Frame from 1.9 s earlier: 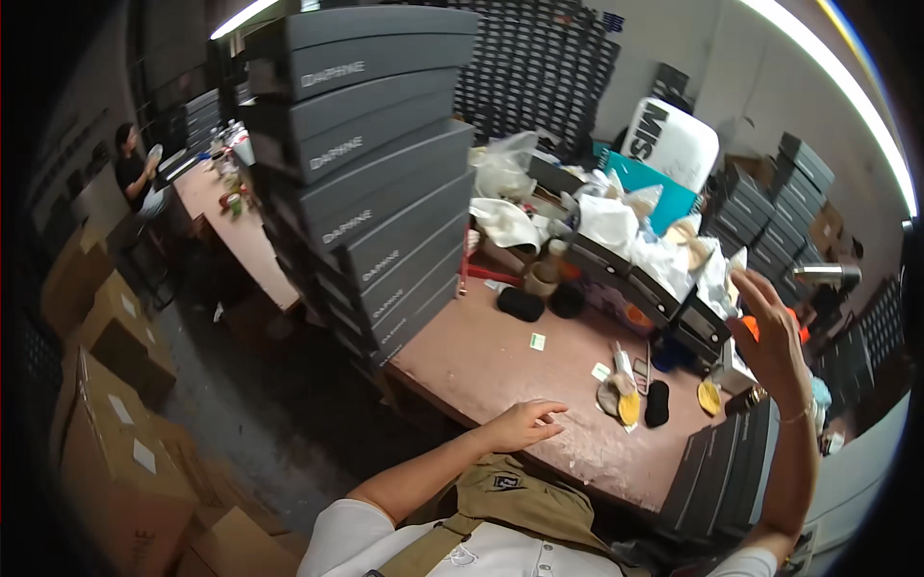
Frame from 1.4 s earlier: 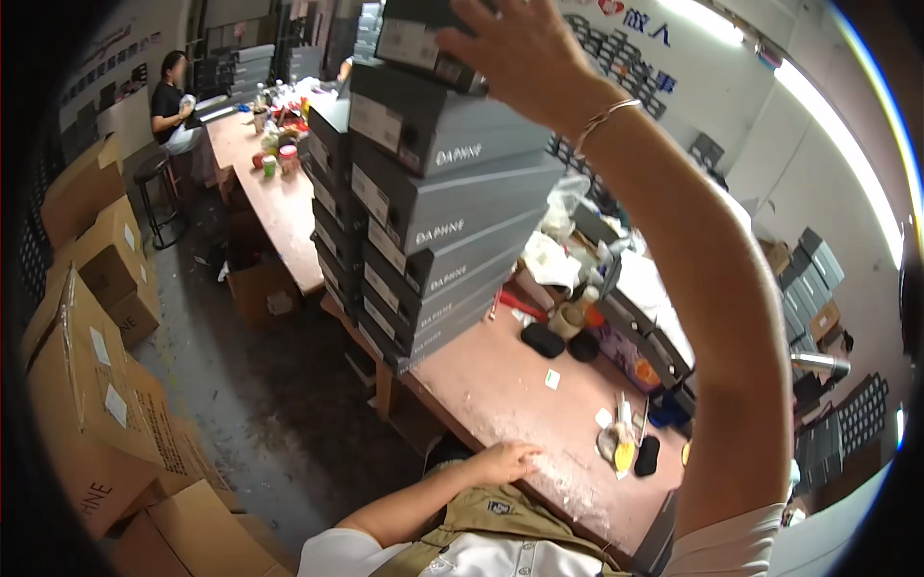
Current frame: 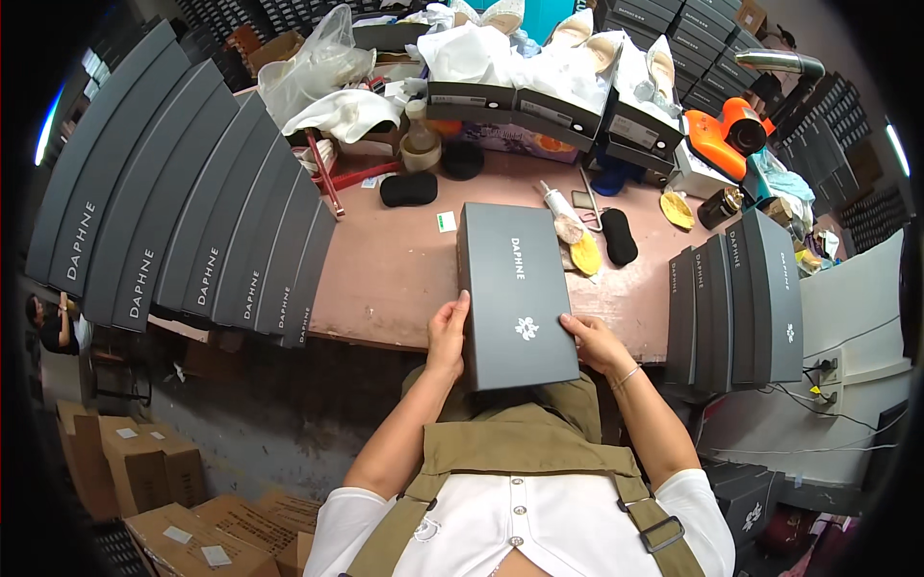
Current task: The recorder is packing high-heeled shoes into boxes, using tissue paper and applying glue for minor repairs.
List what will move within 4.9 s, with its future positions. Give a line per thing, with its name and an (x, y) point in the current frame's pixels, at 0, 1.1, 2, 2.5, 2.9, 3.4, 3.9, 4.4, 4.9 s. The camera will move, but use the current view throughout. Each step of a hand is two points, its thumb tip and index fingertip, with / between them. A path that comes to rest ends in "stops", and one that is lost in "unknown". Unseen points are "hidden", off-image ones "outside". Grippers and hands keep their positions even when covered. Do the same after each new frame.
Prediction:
gray shoebox base with white interior: (514, 306) (514, 287) stops
gray DAPHNE shoebox lid: (518, 294) (395, 335) stops
silver rhinestone high-heeled shoe: hidden hidden (455, 303) (426, 276) (586, 290) (495, 322) (462, 363) (500, 382) (499, 418)
white tissue paper sheet: hidden (503, 307) (453, 278) (446, 320) (463, 333) (402, 267) stops
crumpled white shoe stuffing wrap: hidden hidden hidden hidden hidden (467, 257) (473, 284) (489, 291) (590, 371)
left hand: (465, 297)/(474, 303) (499, 299)/(494, 292) (432, 340)/(468, 317) (432, 350)/(432, 316) (372, 313)/(373, 301) (436, 303)/(476, 295) (438, 330)/(459, 321) (482, 328)/(525, 338) (515, 377)/(528, 398)
right hand: (562, 317)/(555, 332) (510, 269)/(520, 262) (508, 364)/(515, 349) (500, 406)/(501, 394) (603, 265)/(582, 264) (537, 377)/(527, 345) (461, 333)/(466, 327) (555, 302)/(567, 254) (637, 384)/(639, 368)

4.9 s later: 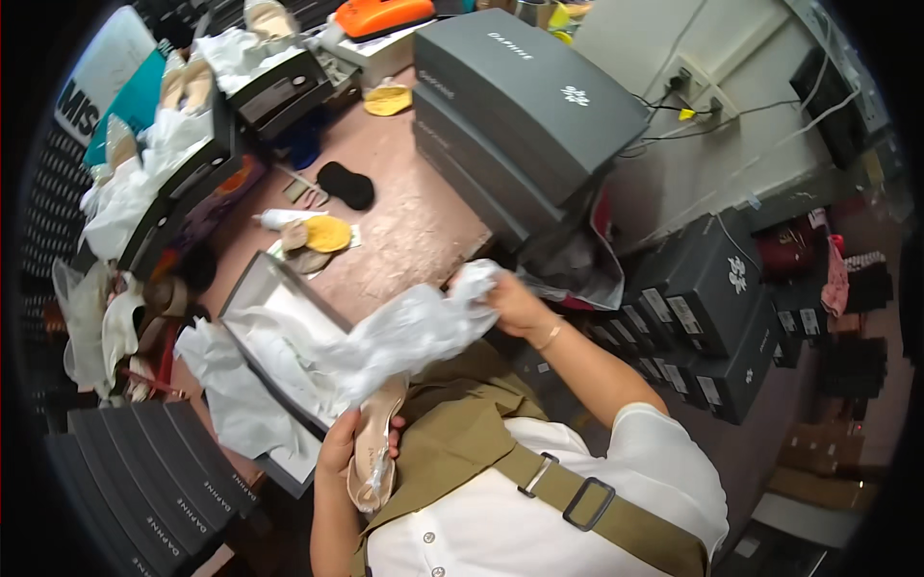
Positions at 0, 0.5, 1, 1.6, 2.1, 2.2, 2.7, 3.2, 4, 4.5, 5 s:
silver rhinestone high-heeled shoe: (377, 440) (399, 362) (375, 357) (328, 376) (329, 403) (336, 415) (298, 448) (338, 478) (341, 483) (316, 473) (305, 456)
crumpled white shoe stuffing wrap: (411, 329) (559, 274) hidden hidden hidden hidden hidden hidden hidden hidden hidden
left hand: (351, 402)/(388, 399) (381, 353)/(402, 349) (350, 351)/(382, 341) (309, 393)/(336, 350) (261, 400)/(293, 355) (257, 396)/(282, 356) (254, 394)/(296, 344) (320, 460)/(368, 408) (342, 452)/(354, 432) (317, 428)/(333, 400) (313, 429)/(323, 393)
right hand: (468, 295)/(458, 277) (557, 291)/(555, 281) (495, 304)/(485, 281) (338, 394)/(318, 354) (313, 413)/(306, 376) (320, 438)/(309, 391) (325, 360)/(309, 341) (359, 432)/(335, 416) (351, 445)/(323, 419) (317, 426)/(293, 397) (317, 413)/(296, 392)

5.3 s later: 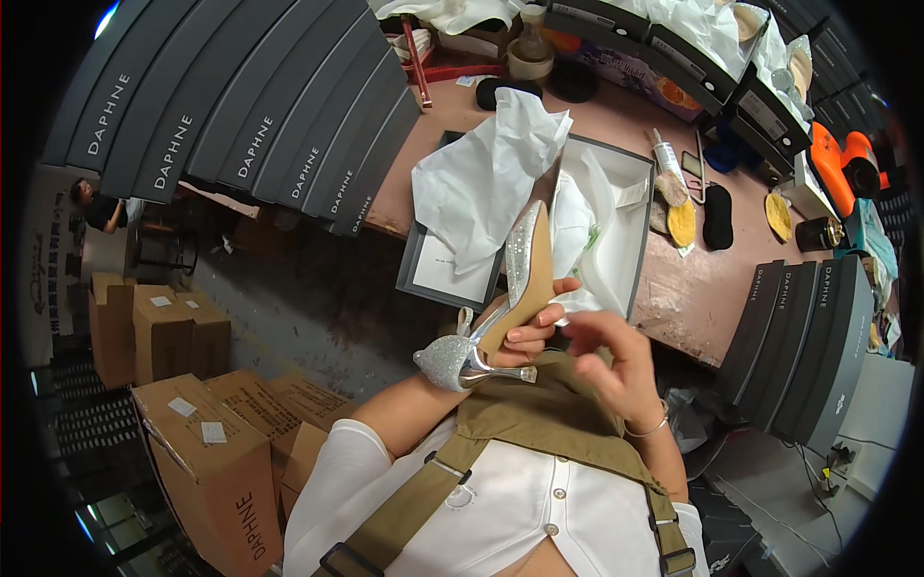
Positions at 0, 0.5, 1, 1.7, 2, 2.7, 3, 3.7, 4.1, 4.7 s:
silver rhinestone high-heeled shoe: (508, 306) (552, 333) (519, 365) (530, 389) (530, 389) (529, 390) (537, 385) (534, 400) stops
gray and white glue tube: (666, 157) (666, 157) (663, 160) (592, 291) (604, 257) (723, 284) (715, 309) (726, 375) (714, 391) (706, 395)
small white glue cap: (657, 134) (657, 134) (655, 136) (556, 315) (556, 326) (552, 320) (551, 318) (572, 347) stops
left hand: (530, 286)/(573, 285) (542, 269)/(594, 263) (550, 332)/(571, 325) (560, 292)/(577, 305) (555, 290)/(575, 309) (564, 315)/(559, 340) (568, 328)/(573, 324) (583, 363)/(582, 354) (585, 368)/(584, 357) (589, 370)/(588, 360)
right hand: (568, 359)/(570, 320) (548, 387)/(537, 378) (666, 175)/(676, 173) (619, 284)/(619, 282) (657, 292)/(673, 247) (716, 289)/(701, 272) (724, 320)/(698, 292) (714, 404)/(714, 354) (684, 416)/(705, 370) (670, 412)/(695, 375)

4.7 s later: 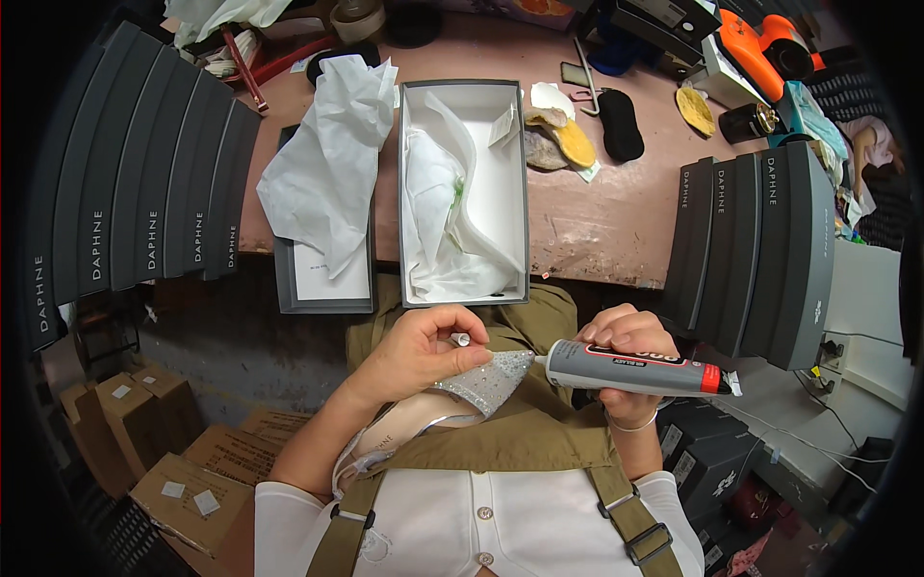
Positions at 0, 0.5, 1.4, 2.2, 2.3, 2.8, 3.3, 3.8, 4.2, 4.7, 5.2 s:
silver rhinestone high-heeled shoe: (439, 407) (438, 407) (436, 402) (436, 402) (436, 402) (436, 402) (436, 402) (413, 381) (394, 355) (397, 304) (405, 277)
gray and white glue tube: (632, 371) (607, 315) (571, 246) (540, 257) (540, 258) (542, 256) (560, 258) (672, 191) (646, 161) stops
small white glue cap: (461, 339) (461, 339) (470, 307) (480, 314) (480, 315) (478, 316) (479, 315) (630, 219) (626, 211) (622, 200) (622, 200)
left hand: (487, 355)/(485, 341) (486, 355)/(485, 342) (467, 313)/(480, 284) (475, 320)/(479, 309) (475, 320)/(479, 309) (473, 320)/(478, 310) (475, 323)/(474, 313) (436, 382)/(452, 321) (413, 341)/(424, 308) (418, 284)/(430, 257) (423, 264)/(435, 239)

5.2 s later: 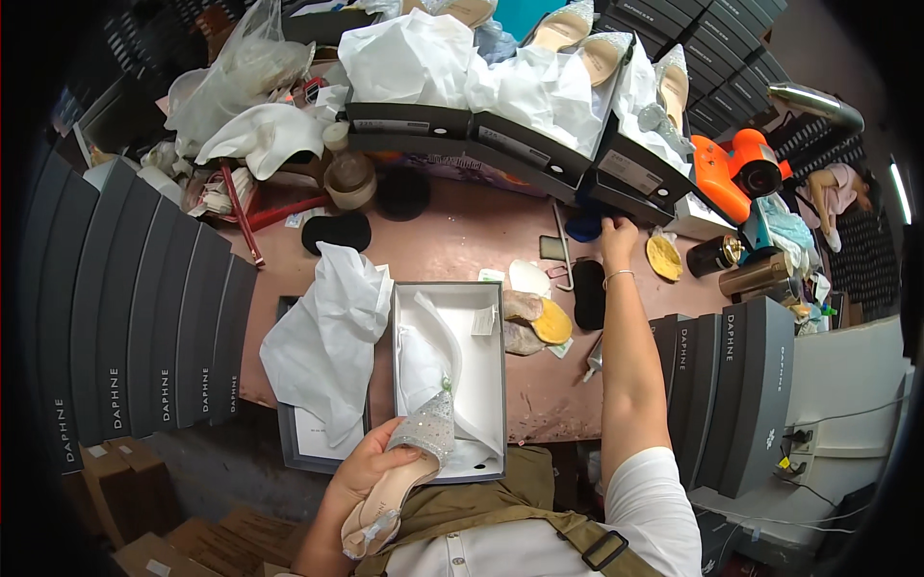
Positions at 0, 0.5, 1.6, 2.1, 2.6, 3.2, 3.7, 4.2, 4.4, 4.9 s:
silver rhinestone high-heeled shoe: (404, 464) (407, 462) (427, 468) (446, 461) (447, 468) (446, 464) (445, 466) (444, 472) (431, 478) (424, 477)
left hand: (418, 451)/(426, 425) (420, 448)/(429, 422) (434, 455)/(445, 433) (453, 452)/(451, 425) (455, 454)/(448, 428) (455, 456)/(440, 423) (454, 457)/(439, 424) (452, 461)/(455, 428) (437, 469)/(451, 429) (424, 451)/(423, 416)
right hand: (599, 213)/(605, 221) (488, 253)/(484, 242) (541, 358)/(525, 333) (486, 409)/(479, 375) (482, 416)/(477, 384) (478, 417)/(474, 387) (473, 417)/(471, 388) (486, 424)/(482, 393) (481, 438)/(477, 407) (423, 462)/(440, 388)

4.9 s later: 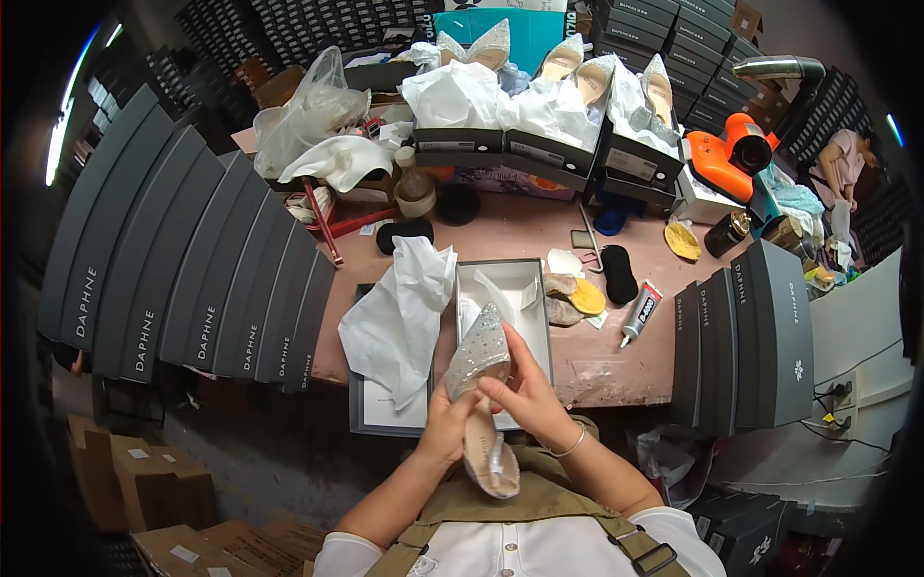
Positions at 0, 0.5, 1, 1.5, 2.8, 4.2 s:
silver rhinestone high-heeled shoe: (482, 397) (500, 426) (498, 425) (498, 425) (440, 442) (445, 436)
left hand: (482, 390)/(482, 364) (456, 385)/(457, 352) (464, 378)/(468, 362) (463, 380)/(466, 363) (424, 458)/(438, 425) (418, 449)/(414, 407)
right hand: (482, 384)/(497, 329) (492, 410)/(497, 361) (489, 417)/(494, 365) (488, 419)/(493, 366) (480, 434)/(478, 395) (485, 447)/(476, 402)

